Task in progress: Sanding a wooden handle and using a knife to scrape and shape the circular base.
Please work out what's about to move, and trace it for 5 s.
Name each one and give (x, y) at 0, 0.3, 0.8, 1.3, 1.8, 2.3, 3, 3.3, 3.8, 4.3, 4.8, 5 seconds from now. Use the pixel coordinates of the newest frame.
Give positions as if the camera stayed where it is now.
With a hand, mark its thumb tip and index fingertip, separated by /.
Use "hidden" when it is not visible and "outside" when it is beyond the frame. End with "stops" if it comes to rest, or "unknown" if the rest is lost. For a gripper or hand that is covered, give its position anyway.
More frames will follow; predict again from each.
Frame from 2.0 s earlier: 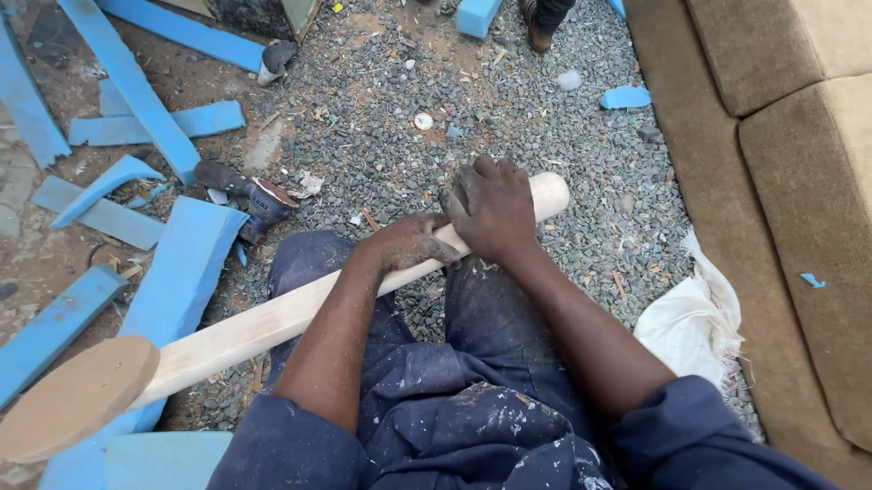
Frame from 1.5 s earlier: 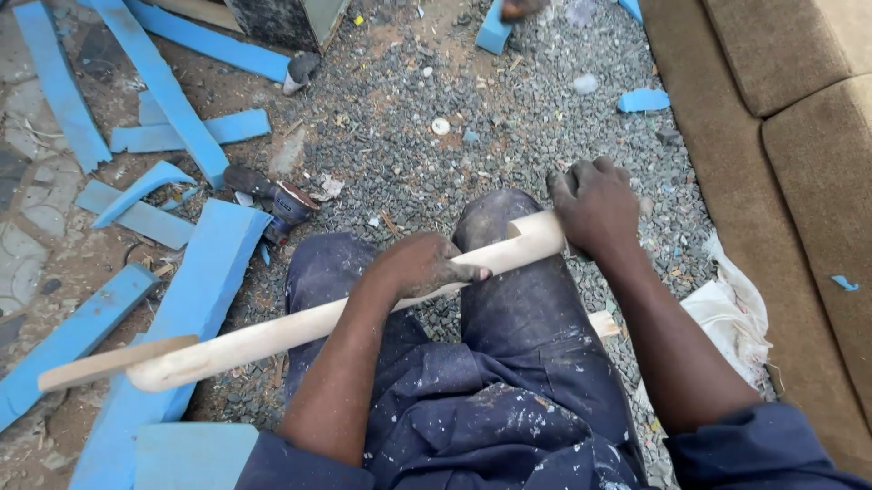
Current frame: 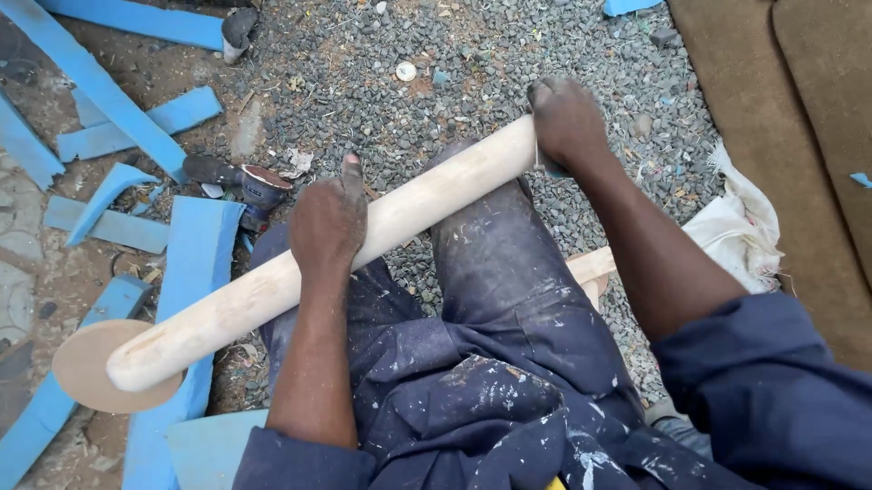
wooden handle with circular base: (320, 256) (347, 245) (358, 243) (354, 235) (336, 244) (347, 245) (345, 245) (340, 247) (355, 249) (366, 248) (355, 253) (356, 247)
dark sandpaper piece: (548, 157) hidden hidden hidden (556, 259) (572, 224) (480, 130) (497, 153) (548, 173) (558, 190) (502, 152) (516, 143)
left hand: (350, 157)/(348, 223) (361, 158)/(353, 208) (380, 172)/(364, 208) (480, 192)/(457, 156) (502, 203)/(484, 151) (504, 216)/(483, 172) (497, 206)/(487, 165) (494, 203)/(483, 169) (516, 209)/(500, 166) (521, 215)/(500, 171) (502, 214)/(492, 170) (501, 212)/(492, 165)
right hand: (534, 98)/(539, 105) (382, 190)/(397, 174) (396, 194)/(401, 177) (524, 182)/(514, 186) (544, 227)/(552, 218) (573, 197)/(563, 174) (484, 140)/(477, 132) (497, 147)/(491, 151) (571, 119)/(502, 116) (581, 123)/(515, 141) (492, 168)/(490, 161) (521, 121)/(490, 124)

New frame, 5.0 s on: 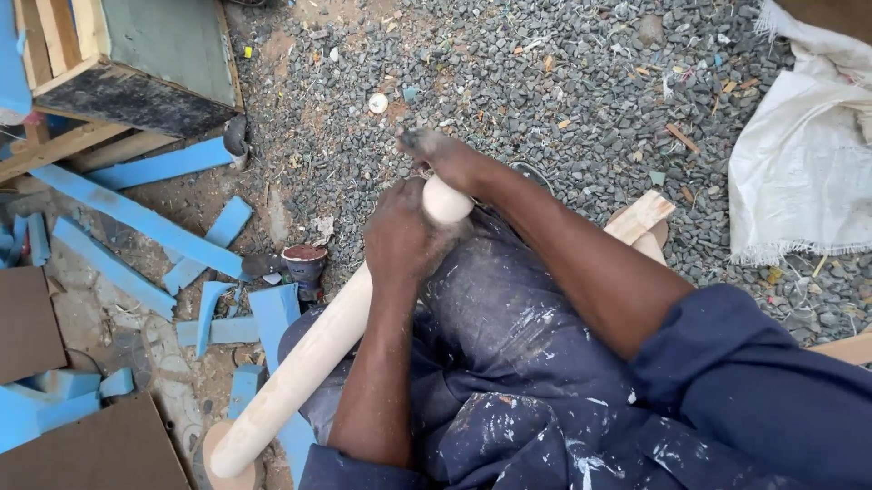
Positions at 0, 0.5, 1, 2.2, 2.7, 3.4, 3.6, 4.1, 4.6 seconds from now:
wooden handle with circular base: (331, 331) (325, 341) (330, 350) (340, 344) (331, 341) (326, 341) (329, 345) (339, 357) (341, 346)
dark sandpaper piece: (425, 166) (465, 181) (506, 195) hidden hidden (480, 164) (458, 168) hidden hidden
left hand: (452, 231)/(425, 190) (443, 234)/(412, 192) (409, 312)/(396, 284) (406, 276)/(386, 263) (389, 284)/(380, 274) (392, 275)/(391, 260) (398, 273)/(386, 256) (384, 286)/(374, 281) (333, 278)/(364, 301)
right hand: (410, 151)/(399, 158) (413, 165)/(415, 148) (425, 165)/(442, 121) (394, 161)/(418, 151) (345, 235)/(358, 220) (485, 73)/(498, 82) (451, 114)/(461, 92) (421, 140)/(428, 134) (446, 108)/(469, 98)

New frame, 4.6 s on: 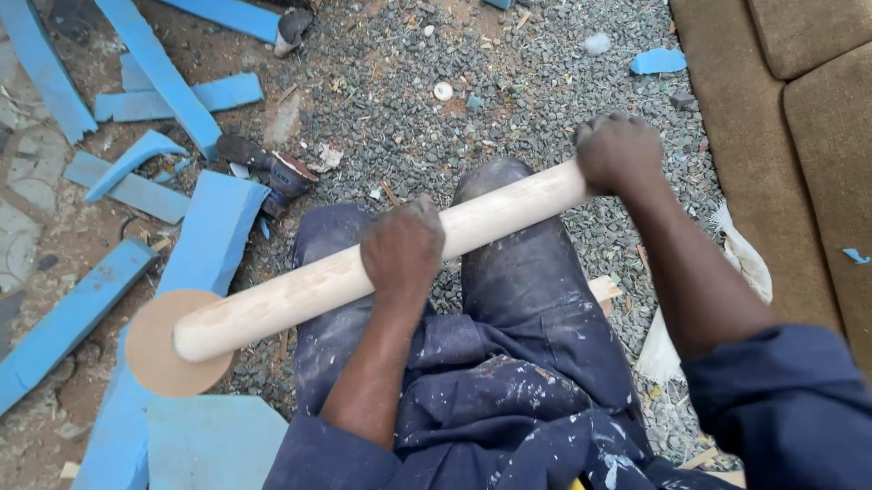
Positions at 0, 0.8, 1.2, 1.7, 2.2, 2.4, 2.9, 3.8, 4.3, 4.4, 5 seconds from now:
wooden handle with circular base: (375, 263) (365, 268) (368, 301) (375, 302) (369, 302) (375, 300) (368, 305) (371, 301) (367, 306) (370, 303) (374, 307)
dark sandpaper piece: hidden hidden (619, 215) hidden hidden hidden hidden hidden hidden (628, 170) hidden
left hand: (422, 198)/(421, 236) (437, 213)/(427, 232) (485, 253)/(449, 252) (471, 271)/(456, 262) (474, 270)/(458, 260) (480, 270)/(463, 257) (474, 273)/(460, 261) (478, 276)/(461, 257) (478, 278)/(464, 262) (474, 275)/(462, 261) (469, 270)/(466, 259)
right hand: (581, 138)/(592, 145) (512, 169)/(513, 157) (650, 157)/(630, 161) (560, 157)/(565, 165) (581, 146)/(582, 132) (524, 180)/(518, 173) (567, 126)/(564, 145) (557, 182)/(559, 178) (549, 160)/(550, 151) (618, 117)/(625, 120) (504, 171)/(510, 163)

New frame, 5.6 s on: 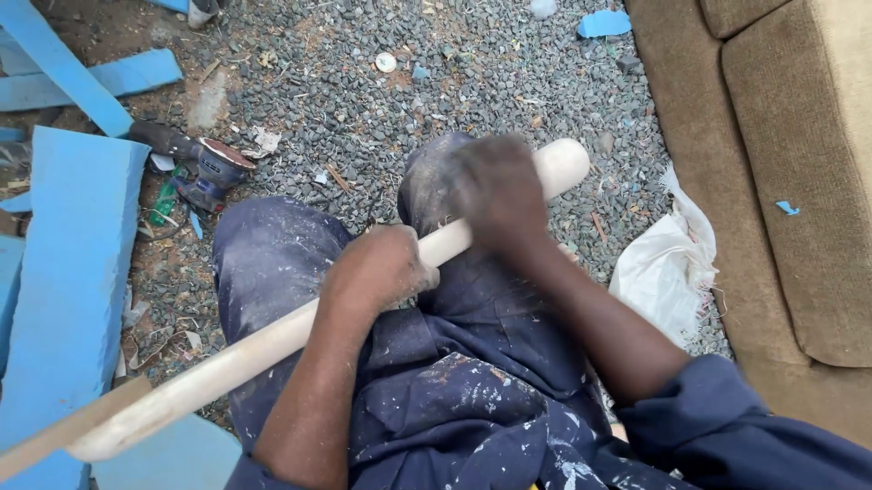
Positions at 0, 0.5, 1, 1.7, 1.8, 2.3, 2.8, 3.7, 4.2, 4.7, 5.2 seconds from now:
wooden handle with circular base: (311, 323) (318, 321) (318, 318) (343, 310) (343, 312) (341, 317) (332, 309) (325, 309) (328, 304) (319, 294) (311, 304)
dark sandpaper piece: hidden hidden hidden (589, 190) (587, 193) (567, 216) (533, 208) (554, 173) (576, 157) (483, 202) (528, 160)
left hand: (419, 281)/(410, 267) (428, 283)/(406, 252) (423, 285)/(407, 268) (533, 213)/(521, 172) (546, 211)/(533, 173) (555, 208)/(552, 173) (514, 190)/(525, 177) (489, 174)/(492, 180) (483, 156)/(479, 184) (470, 134)/(468, 155) (448, 135)/(452, 174)
right hand: (442, 172)/(443, 160) (521, 181)/(496, 152) (550, 101)/(552, 113) (594, 148)/(568, 144) (589, 149)/(566, 146) (580, 148)/(583, 138) (545, 165)/(568, 125) (522, 182)/(539, 142) (557, 167)/(578, 134) (472, 244)/(452, 190) (547, 192)/(510, 145)

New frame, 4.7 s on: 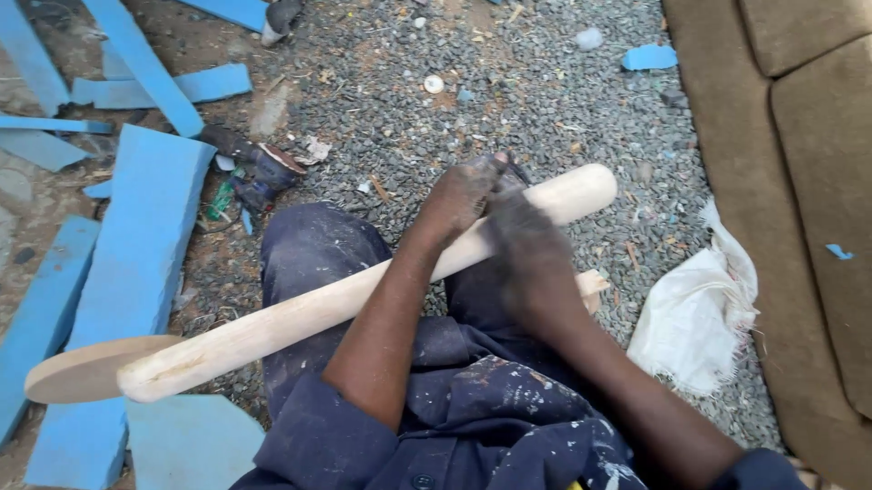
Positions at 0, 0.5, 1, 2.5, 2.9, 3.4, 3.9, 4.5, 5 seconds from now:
wooden handle with circular base: (354, 294) (346, 302) (353, 289) (368, 262) (404, 268) (397, 269) (402, 269) (399, 274) (394, 274)
dark sandpaper piece: (512, 218) (559, 181) (578, 179) hidden hidden hidden hidden hidden hidden
left hand: (504, 154)/(502, 174) (483, 154)/(486, 191) (468, 138)/(481, 177) (449, 260)/(437, 230) (415, 293)/(411, 241) (409, 284)/(396, 250) (407, 274)/(401, 253) (412, 270)/(403, 258) (409, 283)/(401, 254)
right hand: (500, 258)/(484, 205) (576, 213)/(542, 166) (599, 211)/(562, 163) (591, 146)/(585, 146) (611, 161)/(613, 155) (588, 167)/(596, 145) (496, 202)/(497, 190) (477, 213)/(481, 198) (587, 189)/(572, 174)

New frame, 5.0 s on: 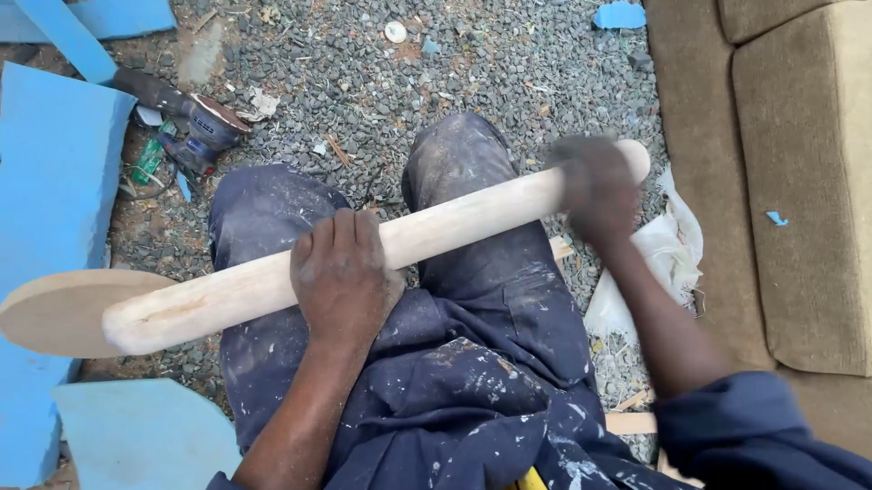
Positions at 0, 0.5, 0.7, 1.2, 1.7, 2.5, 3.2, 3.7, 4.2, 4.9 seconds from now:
wooden handle with circular base: (361, 253) (360, 245) (384, 240) (379, 225) (360, 218) (368, 229) (372, 241) (376, 242) (379, 247) (371, 253)
left hand: (378, 263)/(369, 232) (387, 255)/(374, 217) (401, 259)/(387, 211) (406, 245)/(392, 209) (393, 218)/(390, 208) (404, 247)/(390, 212) (409, 259)/(385, 220) (405, 257)/(383, 211) (400, 242)/(398, 212) (393, 249)/(396, 221)
right hand: (571, 165)/(554, 148) (597, 142)/(586, 128) (439, 195)/(428, 179) (456, 174)/(447, 154) (475, 169)/(469, 143) (567, 102)/(570, 89) (483, 162)/(478, 152) (535, 148)/(532, 136) (534, 127)/(531, 121) (418, 219)/(419, 187)

